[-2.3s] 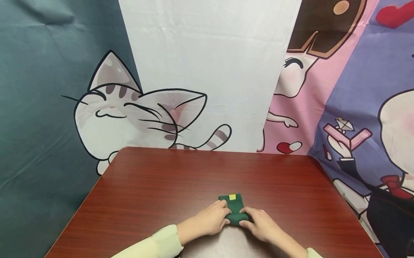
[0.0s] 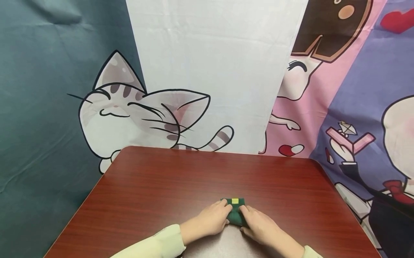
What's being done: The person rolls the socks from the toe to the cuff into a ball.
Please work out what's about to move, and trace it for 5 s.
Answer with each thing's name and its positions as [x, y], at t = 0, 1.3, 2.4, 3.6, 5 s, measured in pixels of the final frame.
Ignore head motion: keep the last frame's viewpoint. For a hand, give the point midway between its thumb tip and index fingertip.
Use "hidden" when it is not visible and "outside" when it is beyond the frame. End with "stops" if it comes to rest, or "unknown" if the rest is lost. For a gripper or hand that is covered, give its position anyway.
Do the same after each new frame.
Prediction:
dark green pair of socks: [235, 213] [236, 209] [235, 205] [232, 208] [221, 203]
left hand: [230, 219] [227, 207] [229, 205] [225, 209] [217, 201]
right hand: [240, 222] [240, 208] [239, 206] [234, 206] [223, 201]

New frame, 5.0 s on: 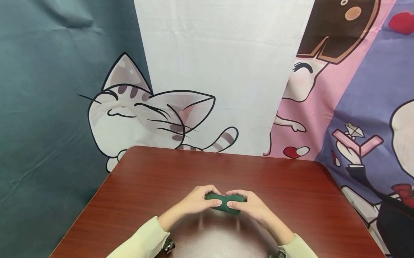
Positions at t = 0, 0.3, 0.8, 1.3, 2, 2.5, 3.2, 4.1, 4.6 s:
dark green pair of socks: [225, 204] [224, 204] [226, 195] [228, 193] [220, 193] [223, 196] [222, 197] stops
left hand: [221, 201] [220, 202] [219, 192] [221, 198] [219, 189] [222, 193] [220, 193] stops
right hand: [227, 201] [226, 203] [227, 198] [232, 194] [224, 202] [226, 192] [224, 193] [222, 194] [228, 187]

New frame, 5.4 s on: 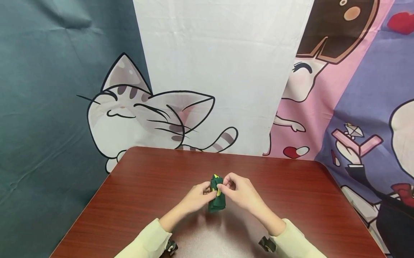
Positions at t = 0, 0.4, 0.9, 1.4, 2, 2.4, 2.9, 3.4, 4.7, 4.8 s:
dark green pair of socks: [217, 194] [219, 194] [217, 197] [218, 193] [222, 198] [224, 192] [222, 192] [215, 184] stops
left hand: [217, 192] [219, 192] [218, 197] [213, 194] [217, 206] [220, 192] [218, 188] [211, 180] stops
right hand: [221, 188] [222, 190] [225, 192] [227, 184] [219, 187] [221, 180] [221, 182] [224, 178] [222, 185] [223, 184]

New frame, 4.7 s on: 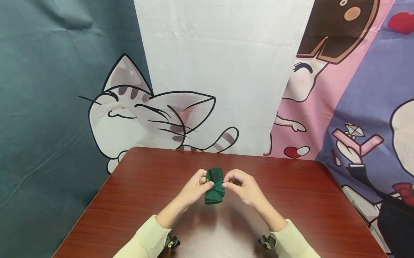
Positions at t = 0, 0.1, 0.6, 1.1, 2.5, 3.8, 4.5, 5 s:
dark green pair of socks: [215, 186] [216, 186] [212, 179] [211, 167] [218, 173] [220, 180] stops
left hand: [212, 182] [212, 182] [208, 176] [209, 164] [213, 171] [215, 177] stops
right hand: [223, 185] [224, 184] [225, 184] [215, 194] [228, 178] stops

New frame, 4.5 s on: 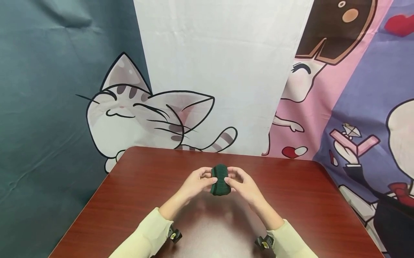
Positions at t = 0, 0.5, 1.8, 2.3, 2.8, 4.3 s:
dark green pair of socks: [221, 180] [221, 181] [222, 190] [221, 192] stops
left hand: [216, 176] [217, 177] [218, 186] [218, 189] [218, 191] [215, 188]
right hand: [225, 175] [227, 176] [226, 185] stops

